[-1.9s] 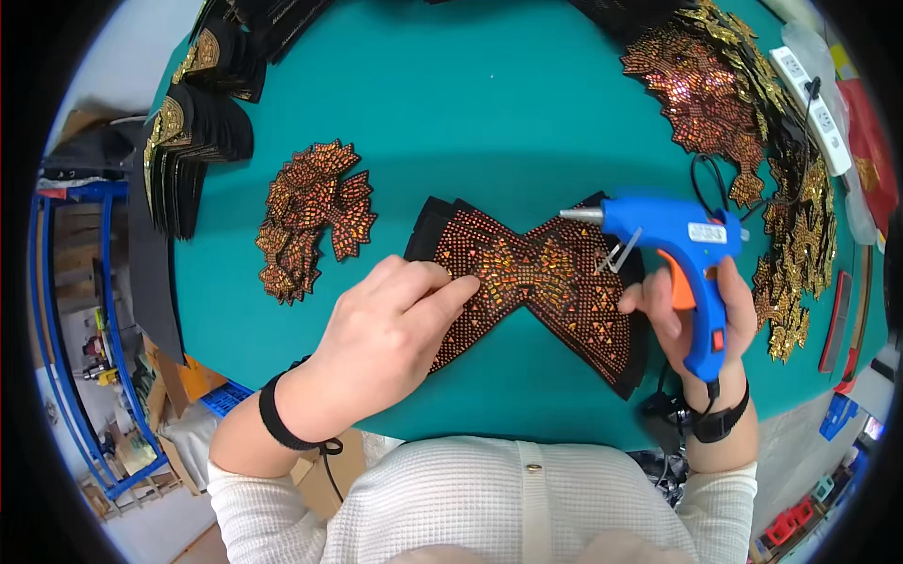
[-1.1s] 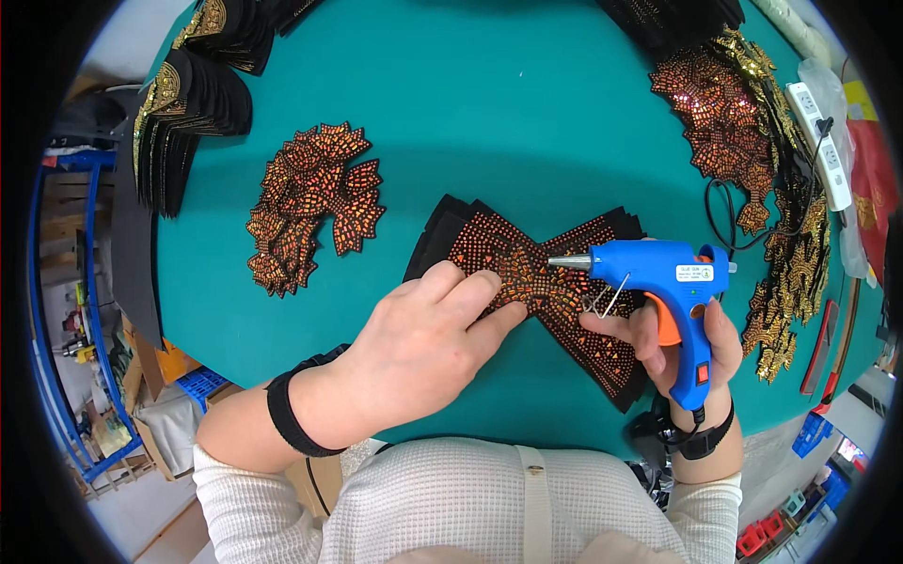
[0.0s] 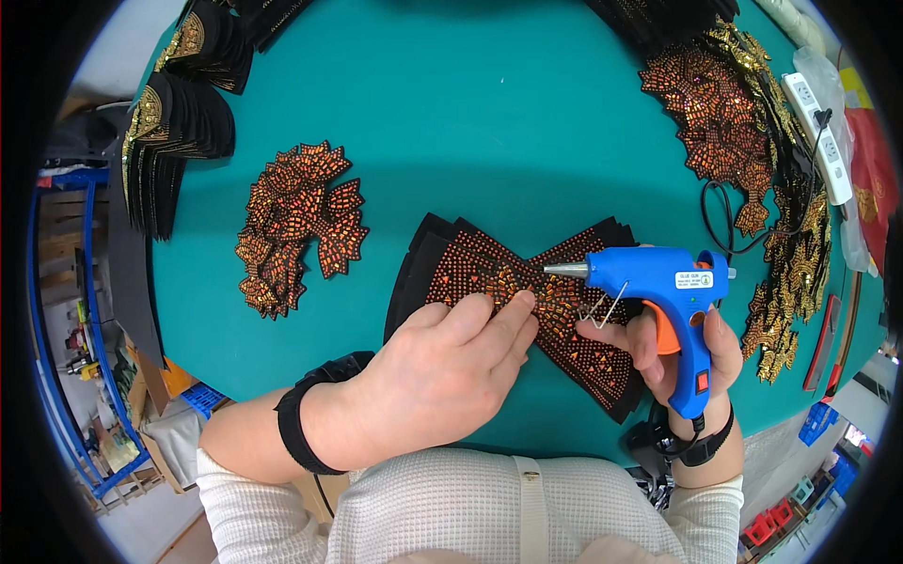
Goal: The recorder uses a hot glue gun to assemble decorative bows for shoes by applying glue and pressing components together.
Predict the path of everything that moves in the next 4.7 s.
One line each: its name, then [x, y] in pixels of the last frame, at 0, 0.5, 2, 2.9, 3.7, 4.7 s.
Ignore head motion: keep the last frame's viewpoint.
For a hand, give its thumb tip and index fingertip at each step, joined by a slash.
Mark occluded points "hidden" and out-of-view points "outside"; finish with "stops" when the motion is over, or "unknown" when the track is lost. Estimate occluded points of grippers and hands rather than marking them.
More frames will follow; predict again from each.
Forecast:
blue hot glue gun: [669, 289] [677, 284] [669, 293] [663, 286] [685, 270] [695, 254]
large black rhinestone bow: [531, 290] [531, 290] [531, 290] [531, 290] [526, 289] [160, 122]
left hand: [493, 363]/[524, 324] [490, 358]/[521, 323] [489, 356]/[522, 324] [488, 369]/[517, 302] [430, 307]/[418, 254] [123, 154]/[128, 141]
right hand: [722, 305]/[628, 272] [732, 314]/[645, 266] [724, 306]/[638, 289] [722, 301]/[634, 275] [732, 278]/[667, 259] [744, 271]/[696, 262]

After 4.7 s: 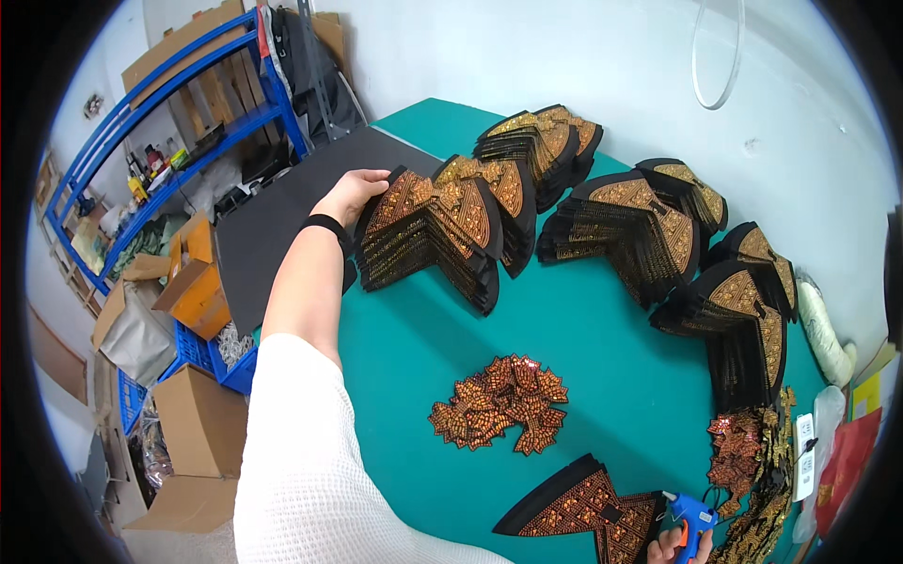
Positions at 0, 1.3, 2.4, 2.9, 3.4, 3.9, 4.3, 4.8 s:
blue hot glue gun: [691, 516] [683, 521] [672, 523] [662, 533] stops
small orange rhinestone bow: hidden hidden [543, 472] [536, 521] [535, 519] [538, 519] [541, 517] [548, 514]
left hand: [389, 184]/[394, 177] [472, 370]/[470, 346] [543, 477]/[565, 449] [563, 504]/[592, 493] [514, 527]/[527, 498] [514, 525]/[537, 503] [520, 516]/[546, 502] [528, 511]/[552, 494]
right hand: [715, 528]/[690, 520] [708, 529]/[678, 521] [694, 537]/[664, 516] [677, 550]/[656, 513] outside/[668, 520] [643, 558]/[657, 515] stops

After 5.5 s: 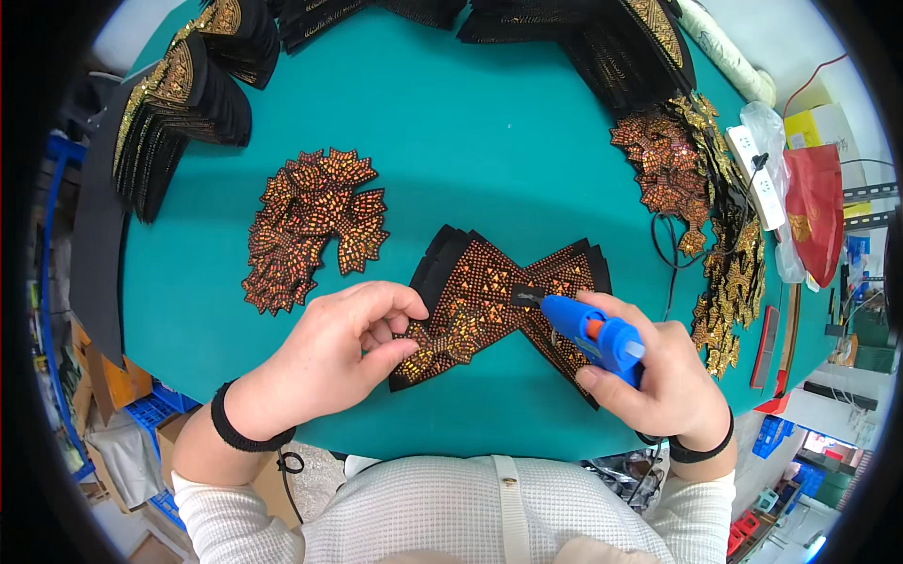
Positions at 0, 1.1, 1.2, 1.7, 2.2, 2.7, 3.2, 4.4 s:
blue hot glue gun: [598, 338] [645, 278] [644, 279] [643, 279] [644, 280] [645, 283] [645, 283] [641, 277]
small orange rhinestone bow: [439, 344] [525, 304] [523, 302] [525, 299] stops
left hand: [407, 349]/[419, 316] [505, 294]/[513, 272] [505, 289]/[513, 268] [505, 282]/[514, 261] [502, 361]/[529, 305] [497, 371]/[522, 308] [495, 374]/[520, 308] [488, 348]/[522, 303]
right hand: [588, 378]/[591, 297] [675, 282]/[628, 285] [675, 283]/[624, 286] [675, 283]/[622, 284] [680, 289]/[626, 285] [681, 289]/[621, 280] [680, 290]/[619, 281] [671, 279]/[624, 287]

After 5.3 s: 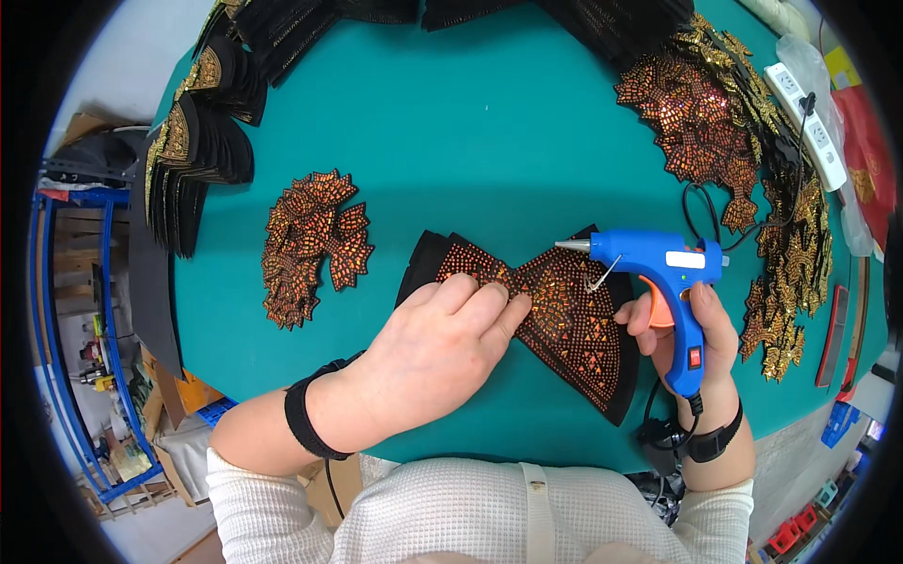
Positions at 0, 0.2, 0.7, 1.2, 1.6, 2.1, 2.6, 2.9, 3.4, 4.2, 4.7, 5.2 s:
blue hot glue gun: [665, 269] [664, 270] [662, 270] [660, 268] [669, 249] [672, 245] [678, 244] [674, 242] [679, 246] [670, 270] [649, 304] [637, 336]
large black rhinestone bow: [514, 296] [514, 296] [514, 296] [514, 296] [506, 298] [200, 130] [167, 139] [179, 147] [160, 145] stops
small orange rhinestone bow: [521, 296] [521, 296] [521, 296] [521, 296] [505, 297] [198, 130] [166, 138] [178, 147] [160, 144] stops
small orange rhinestone bow: hidden hidden hidden hidden hidden hidden hidden hidden hidden [323, 263] [327, 281] [448, 387]
left hand: [484, 342]/[520, 299] [485, 344]/[520, 299] [492, 338]/[519, 299] [429, 302]/[418, 253] [417, 314]/[406, 256] [158, 181]/[158, 152] [132, 178]/[136, 163] [145, 188]/[145, 178] [189, 208]/[180, 184] [318, 270]/[307, 249] [315, 268]/[295, 244] [418, 376]/[425, 346]
right hand: [707, 282]/[636, 279] [707, 285]/[636, 280] [699, 282]/[636, 278] [696, 275]/[640, 273] [710, 255]/[663, 257] [714, 243]/[681, 249] [718, 254]/[688, 255] [717, 254]/[686, 242] [726, 252]/[680, 249] [709, 279]/[662, 272] [690, 338]/[633, 273] [637, 393]/[632, 294]

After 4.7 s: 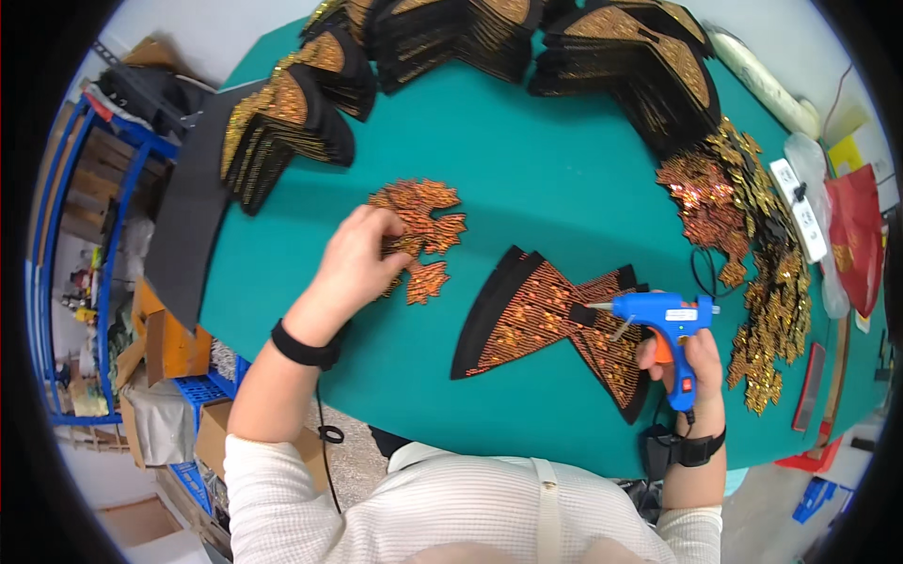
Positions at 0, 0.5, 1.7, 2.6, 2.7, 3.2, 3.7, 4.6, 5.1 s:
blue hot glue gun: [669, 321] [663, 337] [660, 339] [644, 346] [683, 316] [688, 306] stops
small orange rhinestone bow: [411, 269] [538, 355] [541, 336] [544, 346] [551, 342] [574, 328] [580, 322] stops
left hand: [402, 255]/[393, 230] [512, 342]/[526, 317] [530, 339]/[542, 318] [523, 339]/[549, 311] [526, 337]/[547, 309] [569, 325]/[580, 301] [571, 313]/[583, 285] [559, 381]/[583, 327] [556, 386]/[582, 329]
right hand: [698, 338]/[657, 304] [667, 366]/[657, 315] [657, 368]/[656, 319] [640, 376]/[641, 322] [695, 338]/[668, 304] [715, 311]/[672, 311] [713, 312]/[666, 305] [714, 314]/[668, 304] [716, 313]/[669, 298]

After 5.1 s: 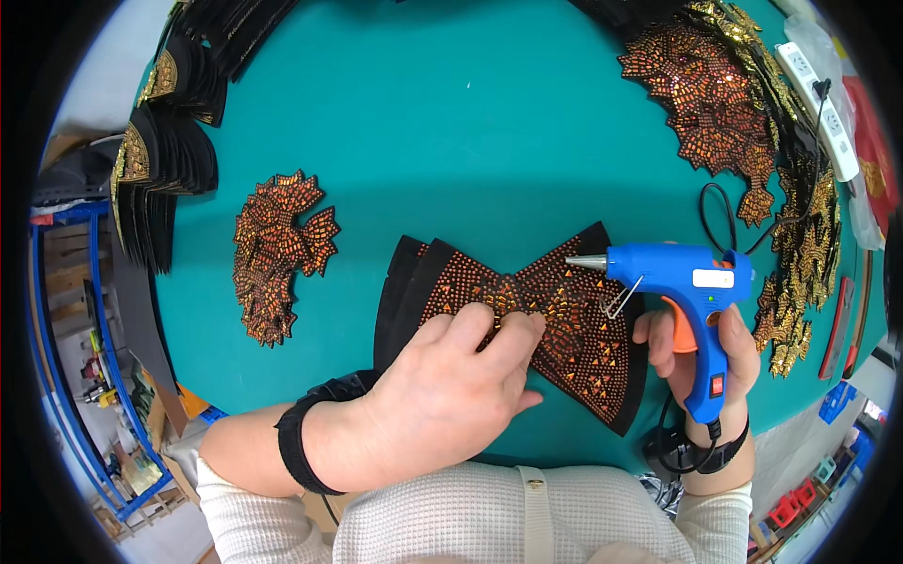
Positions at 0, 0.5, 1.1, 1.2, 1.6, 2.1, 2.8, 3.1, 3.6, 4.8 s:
blue hot glue gun: [689, 286] [684, 287] [689, 276] [689, 277] [687, 280] [689, 282] [689, 284] [688, 283] [682, 280] [693, 259]
large black rhinestone bow: [512, 306] [512, 306] [512, 306] [512, 306] [512, 306] [512, 306] [512, 306] [512, 306] [512, 306] [116, 175]
small orange rhinestone bow: [529, 313] [529, 313] [529, 313] [529, 313] [529, 313] [529, 313] [529, 313] [529, 313] [529, 313] [113, 173]
left hand: [509, 408]/[531, 331] [525, 399]/[534, 325] [436, 365]/[452, 314] [428, 336]/[430, 276] [436, 336]/[417, 256] [483, 359]/[486, 289] [493, 394]/[523, 325] [495, 394]/[522, 326] [436, 302]/[419, 242] [99, 204]/[100, 189]
right hand: [738, 301]/[664, 263] [731, 307]/[652, 294] [730, 286]/[664, 280] [731, 287]/[665, 286] [735, 288]/[665, 295] [734, 291]/[666, 304] [735, 297]/[659, 293] [736, 300]/[658, 296] [724, 290]/[659, 290] [747, 272]/[685, 237]

